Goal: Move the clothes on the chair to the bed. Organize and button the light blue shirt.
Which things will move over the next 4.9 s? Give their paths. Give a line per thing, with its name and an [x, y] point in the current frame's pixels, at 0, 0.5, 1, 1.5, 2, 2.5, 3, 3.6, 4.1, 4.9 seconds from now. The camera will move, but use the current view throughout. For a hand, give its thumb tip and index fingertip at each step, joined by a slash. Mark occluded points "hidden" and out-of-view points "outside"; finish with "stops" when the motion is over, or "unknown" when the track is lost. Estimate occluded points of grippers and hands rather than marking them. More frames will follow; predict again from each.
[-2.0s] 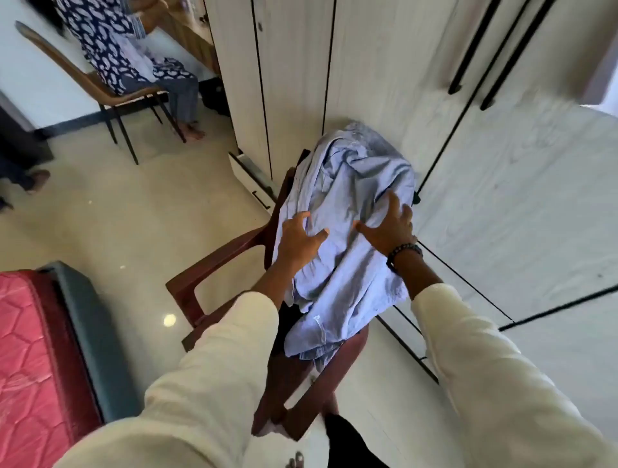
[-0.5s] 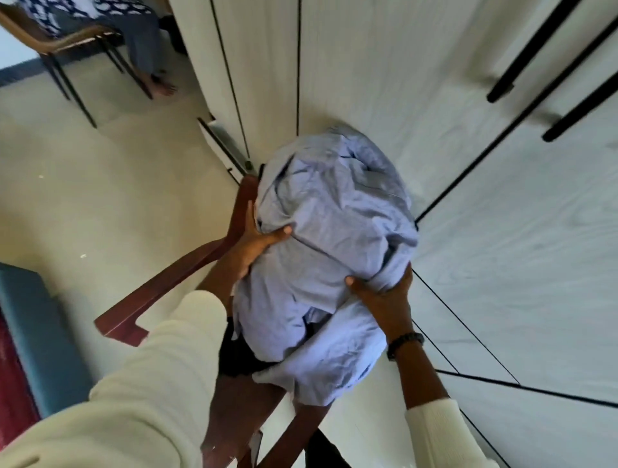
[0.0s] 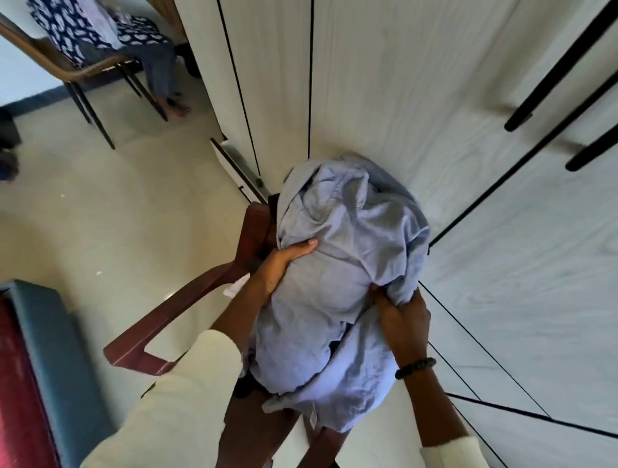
light blue shirt: [338, 285] [365, 271] [357, 174] hidden hidden hidden hidden hidden hidden hidden
pile of dark clothes and jeans: [249, 376] [275, 339] [271, 351] outside hidden hidden outside stops
left hand: [321, 243]/[318, 242] [351, 233]/[337, 215] [284, 68]/[302, 78] unknown
right hand: [373, 285]/[389, 280] [385, 253]/[399, 216] [325, 81]/outside unknown

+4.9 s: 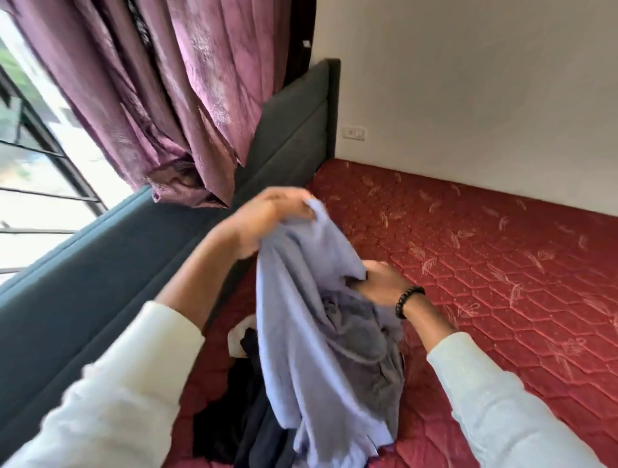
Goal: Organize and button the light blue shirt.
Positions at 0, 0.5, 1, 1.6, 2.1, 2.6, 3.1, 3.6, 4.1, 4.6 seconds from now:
light blue shirt: [323, 338] [372, 426] [313, 372] [296, 385] [319, 411] outside outside outside [429, 440] outside
left hand: [310, 218]/[321, 219] [403, 337]/[363, 307] [281, 269]/[287, 273] [262, 352]/[248, 355] [253, 410]/[260, 391] outside outside outside outside [431, 456]/[390, 424]
right hand: [342, 282]/[343, 280] [348, 267]/[350, 258] [349, 249]/[357, 237] [280, 307]/[281, 295] [269, 373]/[258, 359] outside [432, 456]/[430, 461] outside [463, 331]/[448, 329] [403, 438]/[391, 446]

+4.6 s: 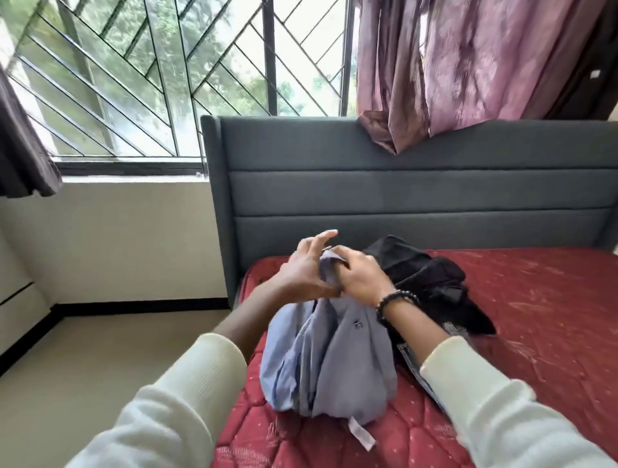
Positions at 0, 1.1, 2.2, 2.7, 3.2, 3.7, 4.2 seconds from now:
light blue shirt: [328, 347] [308, 358] [295, 372] [302, 368] [313, 375] [322, 371] [324, 368]
left hand: [340, 298]/[336, 238] [320, 290]/[312, 293] [275, 330]/[290, 323] [256, 356]/[255, 360] [295, 381]/[295, 352] [263, 335]/[270, 330] [302, 321]/[286, 290]
right hand: [335, 264]/[324, 261] [351, 287]/[341, 285] [326, 368]/[336, 368] [350, 359]/[345, 332] [311, 323]/[320, 330] [348, 325]/[353, 308] [308, 303]/[299, 287]

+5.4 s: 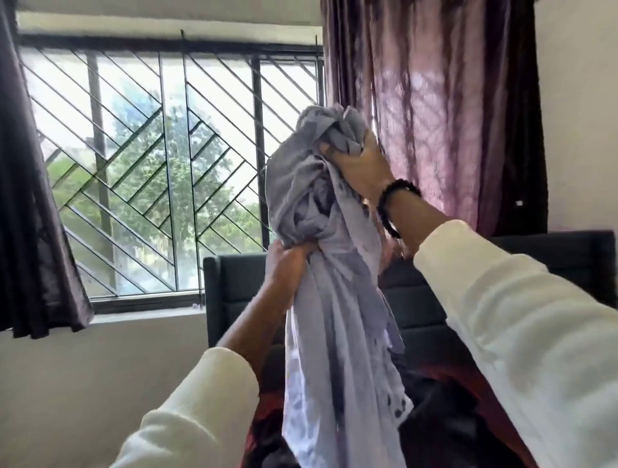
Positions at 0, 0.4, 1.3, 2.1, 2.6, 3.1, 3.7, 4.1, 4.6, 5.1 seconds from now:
light blue shirt: [333, 285] [317, 332] outside outside outside outside outside outside stops
pile of dark clothes and jeans: [444, 425] [444, 425] [444, 425] [444, 425] [444, 425] [444, 425] [444, 425] [444, 425] [369, 396] [395, 407]
left hand: [321, 248]/[317, 237] [303, 297]/[308, 286] outside outside outside outside outside outside/[270, 455] outside/[343, 419] [390, 434]/[388, 426]
right hand: [319, 146]/[345, 129] [401, 193]/[419, 175] outside outside outside outside outside [353, 463]/[344, 416] outside/[353, 419] [443, 446]/[467, 457]

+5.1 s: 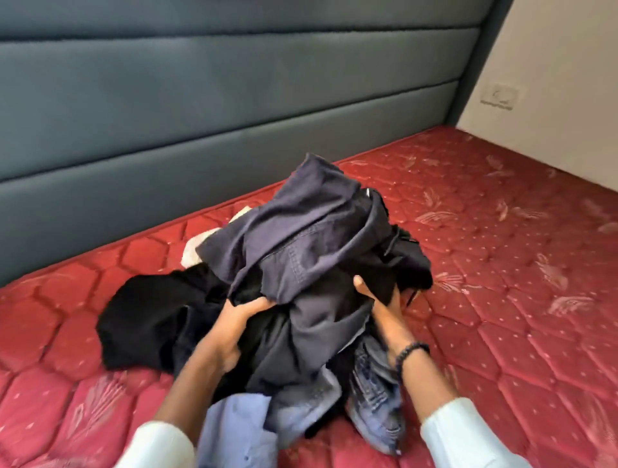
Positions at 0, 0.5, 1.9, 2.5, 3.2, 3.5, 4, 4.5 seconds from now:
light blue shirt: [237, 434] [237, 434] [237, 434] outside outside outside outside [255, 461]
pile of dark clothes and jeans: [299, 285] [536, 254] outside stops
left hand: [282, 309]/[272, 285] [519, 267]/[491, 243] [265, 404]/[255, 348] outside unknown
right hand: [355, 290]/[373, 282] [608, 259]/[570, 260] [273, 389]/[287, 324] outside unknown

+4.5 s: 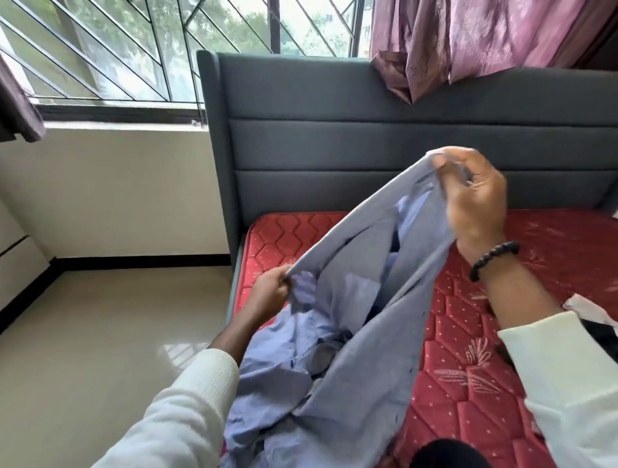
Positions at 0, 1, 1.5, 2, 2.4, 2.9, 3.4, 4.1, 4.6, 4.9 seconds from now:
light blue shirt: [343, 333] [321, 247] [314, 122] [334, 250] [331, 274] [309, 305] [321, 314] [316, 312] [311, 310] [311, 314]
left hand: [288, 280]/[299, 282] [329, 148]/[317, 133] [353, 63]/[333, 43] [362, 207]/[347, 214] [307, 210]/[317, 210] [367, 352]/[353, 303] [262, 302]/[265, 293] [293, 374]/[297, 344] [311, 344]/[306, 357] [313, 363]/[316, 371]
right hand: [439, 155]/[432, 155] [341, 116]/[338, 115] [396, 14]/[408, 13] [382, 167]/[400, 174] [416, 225]/[417, 222] [376, 289]/[378, 285] [409, 294]/[407, 269] [334, 346]/[340, 344] [314, 352]/[318, 349] [317, 367]/[322, 364]

